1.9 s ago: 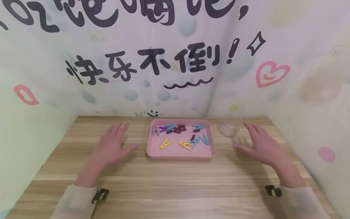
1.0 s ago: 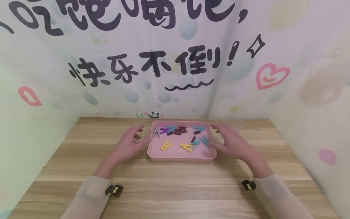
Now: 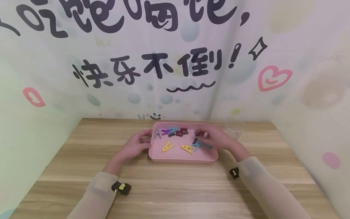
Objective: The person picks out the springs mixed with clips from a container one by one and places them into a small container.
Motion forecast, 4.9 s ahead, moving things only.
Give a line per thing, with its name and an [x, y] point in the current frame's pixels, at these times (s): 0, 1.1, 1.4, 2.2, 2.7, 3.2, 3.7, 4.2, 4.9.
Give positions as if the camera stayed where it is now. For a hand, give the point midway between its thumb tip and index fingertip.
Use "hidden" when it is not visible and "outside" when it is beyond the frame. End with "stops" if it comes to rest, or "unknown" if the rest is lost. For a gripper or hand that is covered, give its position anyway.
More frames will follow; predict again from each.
dark brown spring: [195, 141] [195, 141] [194, 142] [198, 137] [208, 131] [224, 122] [236, 119] [233, 131] [233, 131]
right hand: [195, 137] [193, 141] [193, 143] [197, 139] [208, 133] [224, 124] [236, 122] [234, 121] [221, 119]

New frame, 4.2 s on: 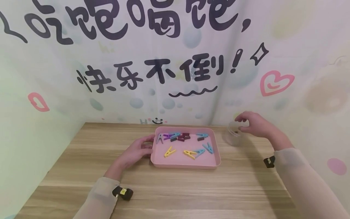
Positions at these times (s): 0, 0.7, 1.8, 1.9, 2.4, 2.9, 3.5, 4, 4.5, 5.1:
dark brown spring: [201, 139] [201, 139] [201, 139] [201, 139] [201, 139] [200, 139] [196, 141] [196, 142] [198, 139] [207, 135]
right hand: [236, 125] [223, 123] [204, 135] [203, 137] [200, 141] [198, 141] [194, 143] [194, 144] [195, 143] [206, 137]

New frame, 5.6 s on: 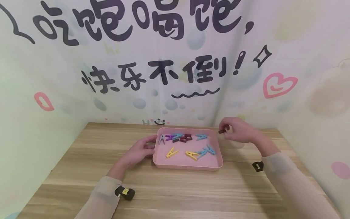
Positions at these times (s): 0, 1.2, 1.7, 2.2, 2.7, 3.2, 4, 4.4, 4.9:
right hand: [222, 133] [236, 129] [229, 123] [217, 126] [204, 131] [197, 136] [188, 141] stops

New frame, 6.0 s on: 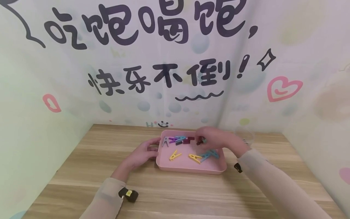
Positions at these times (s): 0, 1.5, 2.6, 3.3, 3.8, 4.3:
dark red spring: [200, 142] [225, 133] [244, 130] hidden hidden hidden
right hand: [198, 146] [224, 136] [243, 133] [237, 127] [224, 130] [212, 133]

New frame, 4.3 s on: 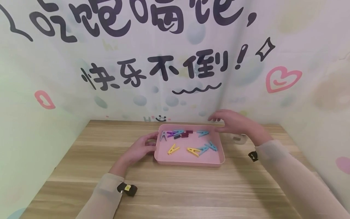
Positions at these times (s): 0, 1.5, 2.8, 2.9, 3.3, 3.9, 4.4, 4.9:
dark red spring: [185, 136] [185, 136] [187, 139] [188, 139] [190, 138] [195, 136] [202, 133] [211, 130]
right hand: [210, 127] [183, 137] [186, 142] [186, 142] [188, 140] [193, 138] [201, 136] [210, 133]

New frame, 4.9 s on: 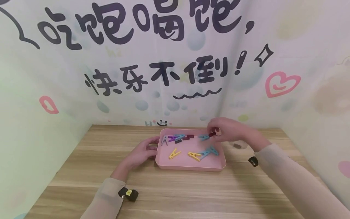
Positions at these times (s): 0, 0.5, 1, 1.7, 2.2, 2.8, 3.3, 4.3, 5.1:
dark red spring: [212, 134] [225, 130] [237, 129] hidden hidden hidden hidden hidden hidden
dark red spring: [190, 136] [190, 136] [190, 136] [190, 136] [190, 136] [190, 136] [190, 136] [192, 137] [195, 143]
right hand: [210, 137] [224, 133] [236, 131] [240, 128] [229, 126] [209, 131] [197, 135] [189, 142] [192, 147]

